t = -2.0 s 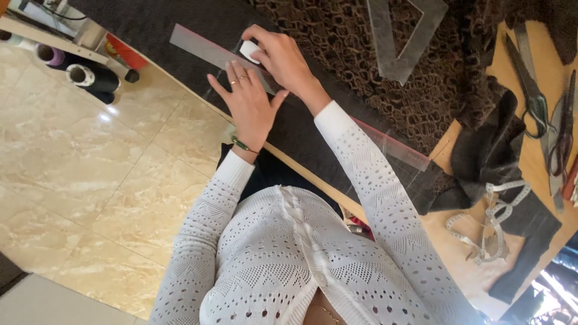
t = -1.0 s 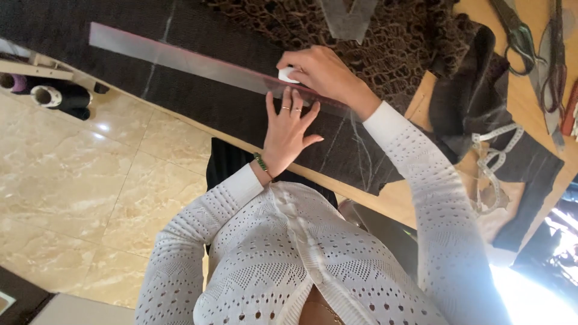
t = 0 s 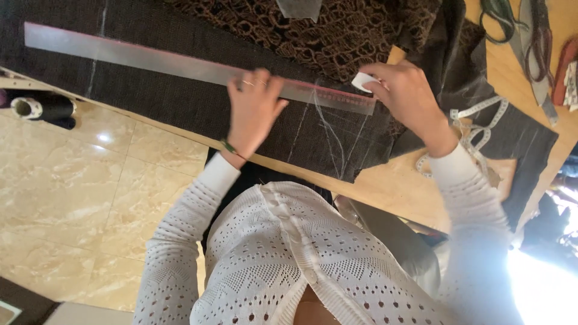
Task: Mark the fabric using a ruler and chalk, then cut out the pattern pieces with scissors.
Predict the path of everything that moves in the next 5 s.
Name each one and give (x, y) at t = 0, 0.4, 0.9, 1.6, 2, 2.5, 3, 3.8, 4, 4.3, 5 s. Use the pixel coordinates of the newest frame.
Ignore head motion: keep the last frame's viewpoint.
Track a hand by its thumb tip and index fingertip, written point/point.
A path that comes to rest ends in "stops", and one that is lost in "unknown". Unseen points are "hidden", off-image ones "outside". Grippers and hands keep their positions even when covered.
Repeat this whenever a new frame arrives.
clear straight ruler with red edge: (203, 70) (224, 118) (395, 149) (380, 135) (379, 102) (356, 84) (292, 120) (292, 146) (291, 142) stops
white tailor's chalk: (364, 82) (305, 145) (381, 223) (368, 208) (377, 180) (375, 171) (277, 198) (261, 210) (262, 205) stops
left hand: (284, 101)/(276, 82) (286, 140)/(288, 127) (289, 108)/(293, 87) (292, 105)/(291, 65) (293, 117)/(294, 77) (290, 99)/(285, 58) (290, 147)/(284, 135) (287, 152)/(301, 110) stops
right hand: (365, 86)/(362, 71) (302, 149)/(311, 145) (382, 223)/(378, 225) (370, 208)/(366, 209) (380, 180)/(376, 181) (376, 170)/(373, 174) (277, 198)/(275, 199) (264, 212)/(261, 216) (265, 206)/(263, 211) (265, 201)/(261, 206) (265, 201)/(261, 208)

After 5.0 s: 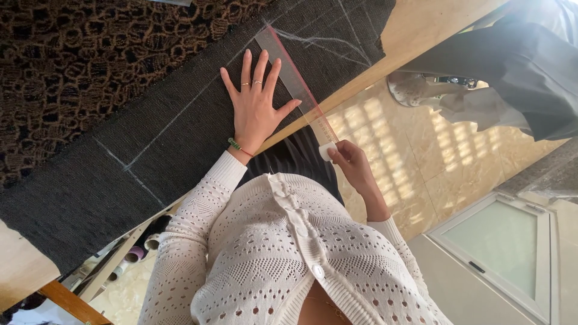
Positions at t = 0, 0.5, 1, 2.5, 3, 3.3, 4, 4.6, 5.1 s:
clear straight ruler with red edge: (297, 88) (301, 86) outside outside stops
white tailor's chalk: (327, 152) (334, 151) (374, 48) (282, 33) outside (278, 28) (326, 34) (300, 37) (318, 34)
left hand: (302, 101)/(278, 58) (302, 96)/(272, 53) (300, 79)/(278, 59) (312, 57)/(283, 48) (312, 58)/(283, 47) (309, 58)/(281, 48) (310, 55)/(283, 46) (321, 58)/(301, 49) (338, 64)/(320, 48)
right hand: (330, 149)/(333, 157) (336, 149)/(340, 157) (377, 48)/(383, 50) (283, 34)/(280, 27) outside (277, 26)/(275, 18) (324, 35)/(326, 35) (301, 39)/(300, 36) (317, 34)/(317, 27)

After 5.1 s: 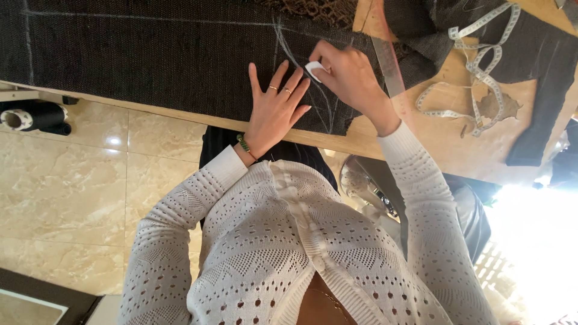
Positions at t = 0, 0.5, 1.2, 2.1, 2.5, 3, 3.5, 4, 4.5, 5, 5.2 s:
clear straight ruler with red edge: (387, 61) (387, 61) (387, 61) (395, 71) (412, 117) (397, 93) stops
white tailor's chalk: (314, 70) (333, 95) (327, 91) (392, 95) (381, 59) stops
white measuring tape: (475, 72) (475, 72) (475, 72) (475, 72) (475, 72) (475, 72) (473, 99) (469, 92) (472, 71) (454, 73) (447, 79)
left hand: (311, 105)/(307, 80) (311, 102)/(307, 79) (318, 107)/(308, 81) (305, 139)/(314, 103) (287, 134)/(281, 95) (300, 150)/(304, 124) (291, 140)/(299, 126) (299, 146)/(306, 135) (270, 132)/(278, 121) (257, 93)/(265, 84) (259, 81)/(267, 70)
right hand: (313, 67)/(316, 62) (333, 95)/(335, 94) (333, 90)/(326, 92) (393, 92)/(404, 81) (391, 55)/(401, 43) (465, 91)/(471, 83) (509, 113)/(511, 104) (483, 107)/(482, 109) (525, 111)/(551, 102) (299, 64)/(304, 66) (290, 58)/(294, 59)

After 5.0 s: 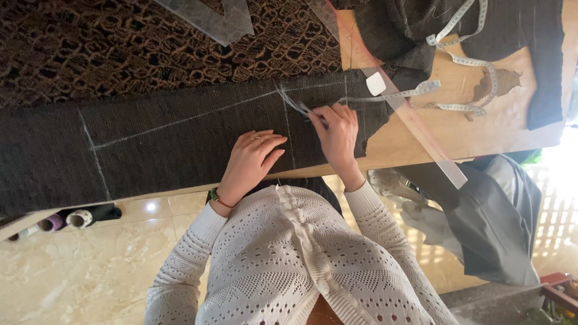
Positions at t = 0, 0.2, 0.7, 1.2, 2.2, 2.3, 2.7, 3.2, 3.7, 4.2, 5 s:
white measuring tape: (447, 77) (441, 83) (421, 87) (406, 83) (397, 90) (397, 90) (396, 89) (391, 101) (391, 108) (390, 112) (378, 150)
left hand: (284, 151)/(288, 140) (284, 141)/(286, 129) (281, 124)/(282, 100) (281, 123)/(283, 97) (282, 121)/(284, 94) (283, 121)/(285, 94) (296, 116)/(302, 102) (311, 109)/(302, 114) (313, 114)/(304, 116) (323, 116)/(319, 114) (333, 119)/(329, 125)
right hand: (310, 115)/(315, 115) (302, 113)/(305, 113) (287, 101)/(287, 103) (286, 97)/(286, 98) (312, 116)/(315, 120) (314, 115)/(315, 120) (313, 114)/(316, 120) (339, 127)/(343, 127) (339, 131)/(342, 132) (341, 129)/(340, 131) (347, 151)/(351, 159)

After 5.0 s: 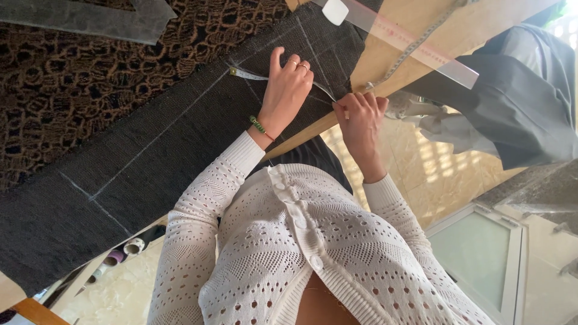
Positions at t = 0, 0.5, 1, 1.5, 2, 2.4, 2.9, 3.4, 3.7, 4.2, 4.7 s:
white measuring tape: (368, 87) (367, 97) (365, 101) (367, 100) (357, 89) (371, 41) outside outside outside outside outside
left hand: (306, 75)/(304, 84) (310, 73)/(305, 86) (313, 81)/(305, 84) (313, 79)/(306, 83) (291, 113)/(288, 92) (279, 126)/(271, 98) (278, 122)/(264, 94) (277, 133)/(255, 113) (281, 127)/(264, 107) (266, 110)/(269, 88) (236, 105)/(235, 95)
right hand: (334, 104)/(341, 110) (340, 115)/(343, 115) (341, 116)/(341, 117) (348, 111)/(346, 118) (339, 87)/(343, 72) (391, 30)/(380, 30) outside outside outside (325, 72)/(322, 68) (332, 74)/(328, 63)

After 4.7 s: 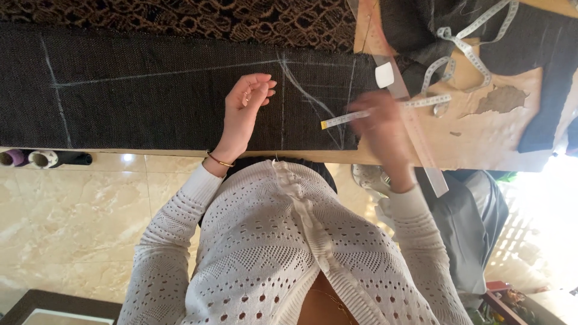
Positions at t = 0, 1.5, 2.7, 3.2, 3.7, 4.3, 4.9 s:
white measuring tape: (433, 81) (412, 111) (407, 118) (406, 119) (407, 118) (406, 121) (405, 123)
left hand: (265, 86)/(270, 77) (290, 95)/(286, 76) (288, 105)/(293, 81) stops
right hand: (354, 115)/(356, 104) (297, 91)/(296, 90) (293, 86)/(294, 88) (297, 84)/(295, 88) (313, 103)/(320, 97) (324, 109)/(326, 112) (319, 105)/(321, 102)

